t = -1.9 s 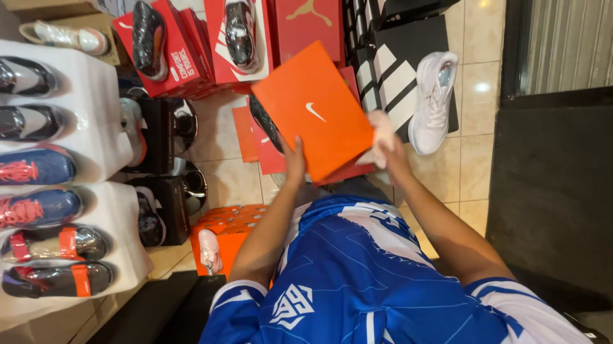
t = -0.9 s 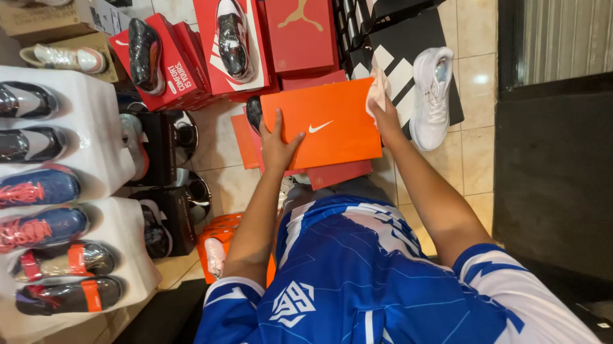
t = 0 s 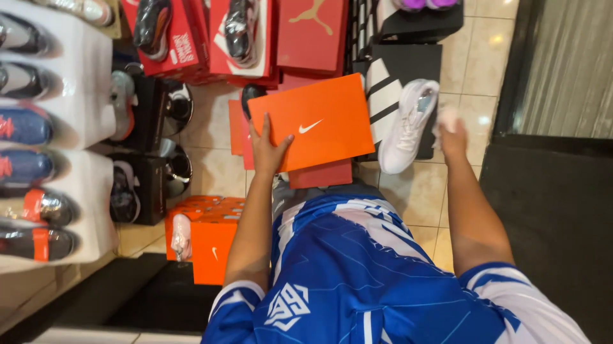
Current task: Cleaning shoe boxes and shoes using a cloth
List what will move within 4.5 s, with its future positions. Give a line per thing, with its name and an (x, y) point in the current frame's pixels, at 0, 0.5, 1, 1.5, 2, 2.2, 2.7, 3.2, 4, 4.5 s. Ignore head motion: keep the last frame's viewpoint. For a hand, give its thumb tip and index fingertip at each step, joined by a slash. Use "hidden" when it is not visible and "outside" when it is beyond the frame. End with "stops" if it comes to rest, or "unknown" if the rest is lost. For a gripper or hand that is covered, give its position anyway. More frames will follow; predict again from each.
orange Nike shoe box: (310, 124) (319, 121) (318, 130) (312, 95) (315, 94) (314, 90) (301, 88) (291, 95) (264, 100) (286, 93)
pale pink cloth: (446, 121) (291, 136) (388, 131) (380, 70) (356, 45) (287, 63) (357, 118) (313, 48) (299, 58) (292, 113)
left hand: (293, 138)/(267, 113) (283, 139)/(268, 123) (268, 135)/(265, 128) (251, 89)/(234, 60) (244, 53)/(251, 43) (235, 62)/(245, 54) (231, 72)/(237, 55) (220, 63)/(228, 49) (185, 67)/(209, 67) (229, 88)/(225, 73)
right hand: (436, 122)/(454, 117) (288, 171)/(287, 152) (381, 124)/(390, 118) (379, 71)/(387, 59) (324, 56)/(337, 37) (269, 85)/(264, 68) (363, 112)/(357, 94) (301, 71)/(314, 47) (277, 80)/(277, 63) (305, 132)/(298, 117)

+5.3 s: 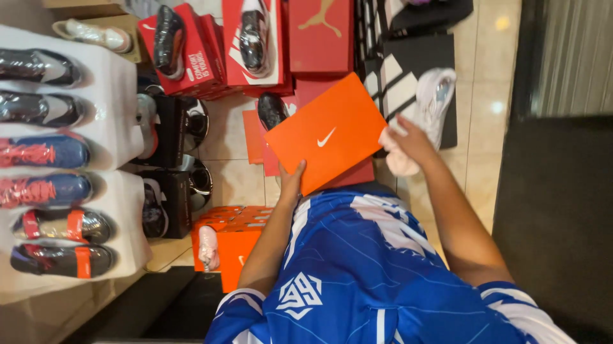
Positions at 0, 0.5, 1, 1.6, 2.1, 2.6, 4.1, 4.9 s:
orange Nike shoe box: (327, 135) (318, 150) (251, 179) (221, 251) (236, 271) (247, 266) (243, 258) (185, 227)
pale pink cloth: (398, 153) (397, 156) (323, 177) (266, 215) (260, 239) (269, 237) (273, 231) (199, 193)
left hand: (309, 156)/(282, 153) (286, 168)/(273, 163) (257, 213)/(249, 212) (240, 277)/(241, 276) (247, 306)/(256, 302) (259, 299)/(266, 295) (245, 295)/(252, 288) (215, 252)/(211, 245)
right hand: (387, 132)/(394, 118) (368, 139)/(368, 124) (293, 143)/(300, 137) (240, 228)/(239, 212) (245, 254)/(244, 238) (257, 246)/(255, 231) (266, 239)/(258, 219) (203, 197)/(183, 186)

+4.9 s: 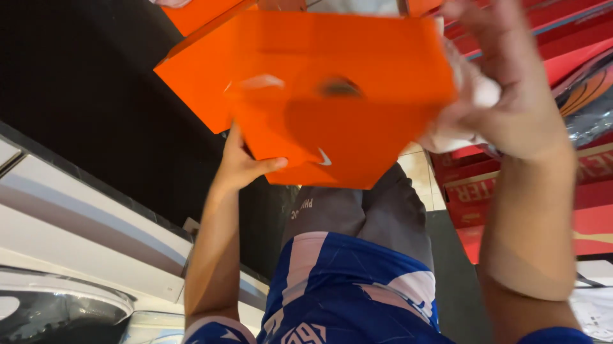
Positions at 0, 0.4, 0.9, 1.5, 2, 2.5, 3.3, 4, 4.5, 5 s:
orange Nike shoe box: (335, 105) (208, 105) (214, 91) (222, 98) (217, 94) stops
pale pink cloth: (465, 100) (345, 150) (324, 108) (316, 120) (309, 113) (314, 108) (432, 25) outside outside outside
left hand: (282, 157)/(271, 103) (222, 145)/(238, 130) (232, 128)/(243, 116) (173, 132)/(168, 131) (156, 113)/(181, 118) (156, 93)/(172, 109) (304, 83)/(289, 68) (384, 16)/(382, 22) outside outside
right hand: (448, 110)/outside (336, 142)/(345, 98) (275, 123)/(285, 73) (284, 119)/(289, 78) (285, 114)/(285, 70) (287, 111)/(288, 70) (444, 23)/outside outside outside outside

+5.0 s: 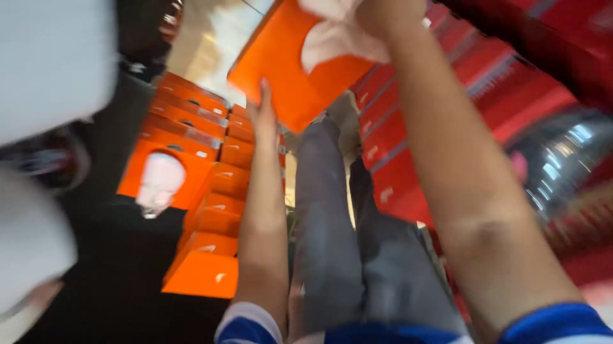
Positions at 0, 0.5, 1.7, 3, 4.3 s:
pale pink cloth: (340, 33) outside outside outside outside
orange Nike shoe box: (297, 62) outside outside outside outside
left hand: (261, 75)/(246, 84) outside outside outside outside
right hand: (355, 43)/(363, 16) outside outside outside outside

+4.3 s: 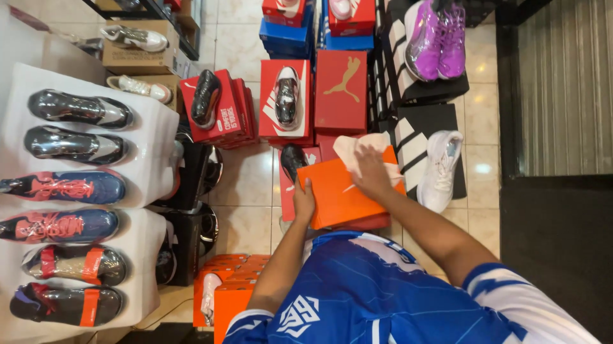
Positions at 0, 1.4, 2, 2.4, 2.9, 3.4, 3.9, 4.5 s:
pale pink cloth: (364, 155) (379, 142) (313, 164) (342, 192) (339, 183) (346, 175) (383, 159) (382, 158)
orange Nike shoe box: (350, 189) (346, 189) (361, 193) (361, 194) (360, 193) (358, 188) (351, 185) (356, 180)
left hand: (308, 179)/(299, 175) (304, 178)/(294, 173) (318, 176)/(310, 171) (319, 179)/(308, 172) (317, 180)/(307, 173) (311, 188)/(289, 178) (312, 196)/(299, 193) (333, 179)/(320, 167)
right hand: (351, 178)/(350, 157) (379, 141)/(379, 136) (306, 163)/(309, 159) (352, 218)/(339, 206) (336, 216)/(330, 194) (347, 202)/(344, 181) (387, 164)/(397, 152) (391, 163)/(401, 156)

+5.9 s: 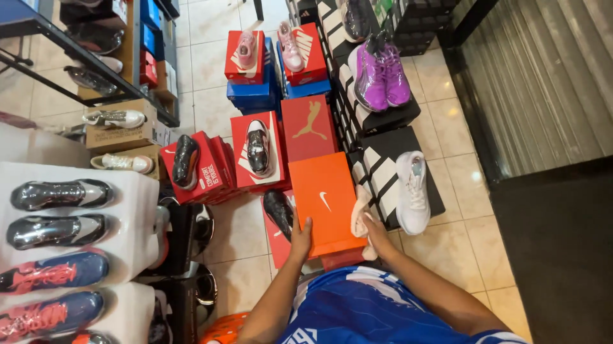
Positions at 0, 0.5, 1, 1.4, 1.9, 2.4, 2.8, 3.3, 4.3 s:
pale pink cloth: (362, 218) (358, 200) (379, 203) (366, 188) (385, 217) (347, 245) (347, 242) (371, 184) (283, 265)
orange Nike shoe box: (326, 203) (327, 203) (329, 198) (322, 197) (335, 201) (333, 200) (330, 198) (330, 203) (245, 292)
left hand: (310, 215)/(296, 204) (309, 215)/(296, 205) (309, 199)/(291, 182) (303, 198)/(276, 182) (308, 217)/(281, 204) (307, 221)/(282, 212) (307, 219)/(279, 211) (308, 219)/(292, 220) (258, 341)/outside
right hand: (359, 212)/(359, 211) (356, 208)/(361, 204) (382, 200)/(386, 192) (372, 193)/(376, 186) (390, 212)/(400, 206) (355, 230)/(355, 226) (348, 230)/(351, 221) (362, 180)/(363, 167) (291, 280)/(283, 266)

